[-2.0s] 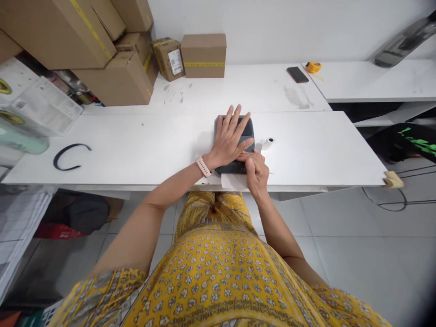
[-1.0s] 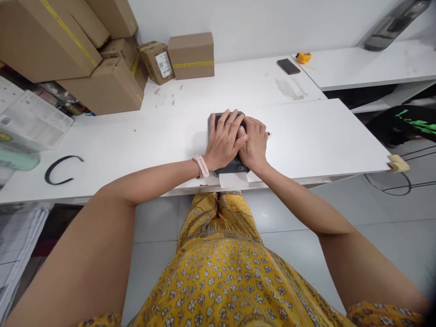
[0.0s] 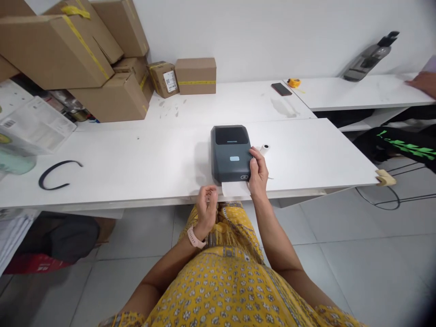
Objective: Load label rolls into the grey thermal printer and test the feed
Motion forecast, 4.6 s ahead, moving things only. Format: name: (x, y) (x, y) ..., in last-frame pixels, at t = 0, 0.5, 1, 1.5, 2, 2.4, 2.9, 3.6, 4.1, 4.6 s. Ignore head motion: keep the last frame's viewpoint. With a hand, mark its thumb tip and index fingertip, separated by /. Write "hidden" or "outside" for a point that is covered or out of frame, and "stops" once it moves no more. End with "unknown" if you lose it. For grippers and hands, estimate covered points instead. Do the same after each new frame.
grey thermal label printer: (231, 153) (232, 153) (231, 152) (232, 152) (233, 153) (234, 152) (232, 141) (232, 136) stops
large white label roll: hidden hidden hidden hidden hidden hidden (230, 148) (228, 147) (230, 146) (269, 116)
left hand: (215, 187)/(213, 182) (235, 179)/(235, 196) (231, 181)/(231, 200) (205, 172)/(211, 170) (215, 179)/(210, 164) (208, 174)/(209, 160) (214, 156)/(210, 151) (217, 154)/(214, 143) (216, 154)/(218, 144) (216, 154)/(218, 143)
right hand: (254, 158)/(250, 150) (248, 161)/(241, 152) (245, 162)/(234, 159) (241, 160)/(233, 161) (258, 168)/(256, 155) (261, 166)/(259, 147) (262, 73)/(263, 55) (226, 141)/(224, 131) (235, 156)/(224, 144) (269, 115)/(272, 107)

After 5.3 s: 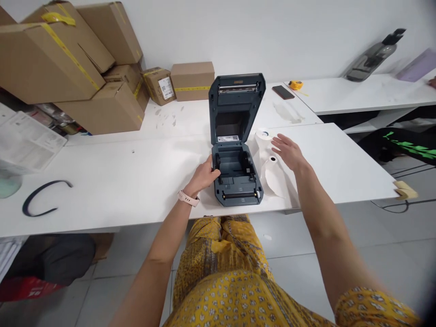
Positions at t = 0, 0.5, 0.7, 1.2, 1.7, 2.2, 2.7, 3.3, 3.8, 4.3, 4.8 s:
grey thermal label printer: (234, 147) (235, 149) (234, 148) (234, 147) (235, 146) (234, 146) (241, 162) (236, 169) stops
small white label roll: (272, 163) (284, 161) (256, 159) (237, 169) (237, 170) (234, 176) (239, 175) hidden hidden hidden hidden
left hand: (218, 172)/(219, 157) (217, 172)/(220, 157) (217, 172)/(219, 158) (218, 172)/(216, 155) (211, 141)/(198, 120) (232, 77)/(223, 53) (239, 164)/(243, 143) (229, 208)/(237, 193) (229, 204)/(234, 195) (245, 212)/(250, 225) (248, 208)/(246, 224)
right hand: (272, 147)/(274, 138) (275, 156)/(270, 148) (253, 166)/(246, 151) (232, 170)/(232, 169) (228, 169)/(230, 170) (235, 176)/(227, 179) (240, 225)/(231, 212) (260, 229)/(263, 220) (254, 202)/(244, 181) (264, 205)/(250, 186) (260, 201)/(247, 186)

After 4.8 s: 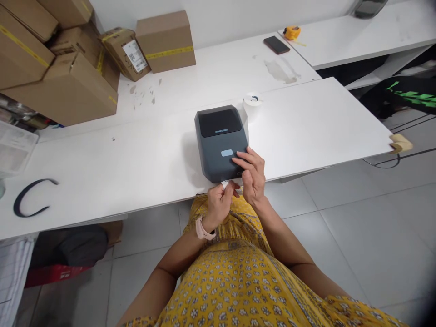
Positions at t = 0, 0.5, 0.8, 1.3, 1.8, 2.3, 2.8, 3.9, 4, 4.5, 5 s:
grey thermal label printer: (222, 144) (224, 144) (225, 145) (225, 145) (227, 142) (222, 130) (223, 123) (223, 128) (222, 128) (218, 129) (214, 125)
small white label roll: hidden hidden hidden hidden hidden (220, 146) (220, 146) (287, 133) (286, 134) (269, 140) (264, 147)
left hand: (237, 181)/(237, 196) (218, 183)/(226, 193) (175, 172)/(187, 179) (180, 152)/(175, 127) (194, 168)/(193, 153) (200, 143)/(198, 132) (212, 133)/(198, 115) (203, 134)/(199, 109) (202, 134)/(199, 108) (204, 135)/(198, 108) (201, 135)/(195, 106)
right hand: (247, 173)/(232, 159) (240, 167)/(227, 152) (234, 167)/(224, 155) (231, 165)/(223, 155) (256, 164)/(246, 140) (245, 78)/(257, 23) (223, 110)/(216, 114) (301, 138)/(283, 122) (294, 141)/(285, 127) (275, 135)/(275, 127) (246, 114)/(248, 99)

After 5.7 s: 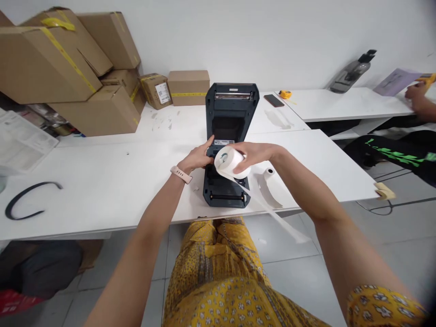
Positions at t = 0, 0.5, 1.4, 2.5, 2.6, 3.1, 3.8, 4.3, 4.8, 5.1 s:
grey thermal label printer: (228, 150) (228, 151) (229, 150) (230, 173) (229, 174) (227, 178) (227, 178) (228, 175) (229, 171) (228, 170)
large white label roll: (230, 162) (224, 170) (222, 169) hidden hidden hidden hidden hidden hidden hidden
left hand: (215, 162)/(212, 136) (213, 163)/(214, 149) (215, 160)/(218, 153) (215, 204)/(198, 180) (203, 205)/(197, 196) (225, 217)/(221, 225) (221, 220)/(223, 228) (199, 188)/(197, 176) (243, 172)/(240, 153) (237, 165)/(231, 151)
right hand: (234, 175)/(223, 160) (220, 182)/(219, 168) (214, 174)/(214, 160) (242, 195)/(236, 180) (241, 197)/(235, 183) (240, 201)/(233, 189) (238, 212)/(232, 199) (246, 192)/(258, 177) (242, 190)/(243, 173) (243, 192)/(247, 172)

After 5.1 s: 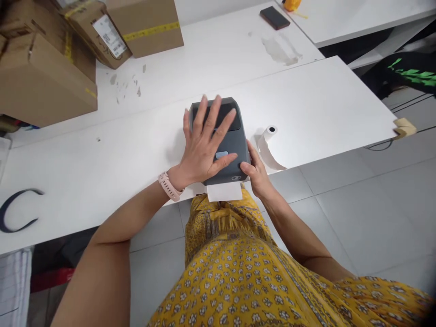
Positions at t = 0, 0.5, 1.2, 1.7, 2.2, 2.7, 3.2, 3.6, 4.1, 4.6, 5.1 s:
grey thermal label printer: (219, 142) (219, 147) (217, 145) (215, 142) (219, 144) (219, 133) (214, 118) (216, 116) (216, 114) (215, 113) (215, 110)
left hand: (228, 134)/(218, 114) (226, 197)/(221, 212) (221, 192)/(222, 208) (190, 186)/(192, 174) (200, 184)/(189, 163) (174, 152)/(163, 127) (196, 152)/(193, 143) (199, 143)/(193, 132) (201, 149)/(201, 130) stops
right hand: (240, 165)/(243, 138) (242, 182)/(233, 161) (231, 171)/(220, 157) (223, 171)/(217, 160) (249, 182)/(251, 150) (249, 120)/(266, 56) (216, 14)/outside (224, 73)/(208, 58) (211, 130)/(201, 119) (211, 150)/(200, 131) (226, 147)/(204, 131)

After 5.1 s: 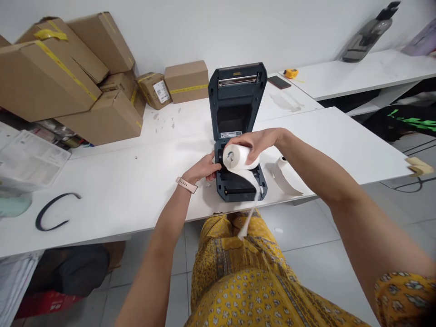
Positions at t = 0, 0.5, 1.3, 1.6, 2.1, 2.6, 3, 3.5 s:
large white label roll: (238, 157) (285, 124) (268, 135) stops
small white label roll: (281, 163) (281, 163) (282, 159) (273, 161) (233, 174) (237, 175) (238, 176) (241, 178)
left hand: (222, 168)/(223, 157) (222, 169)/(224, 154) (222, 168)/(224, 153) (221, 169)/(223, 154) (224, 165)/(220, 156) (224, 164)/(217, 153) (225, 163)/(215, 155) (241, 190)/(246, 184)
right hand: (247, 167)/(228, 154) (278, 128)/(282, 110) (282, 169)/(282, 158) (273, 165)/(264, 156) (232, 170)/(231, 170) (234, 170)/(230, 168) (233, 170)/(232, 169) (238, 166)/(232, 168)

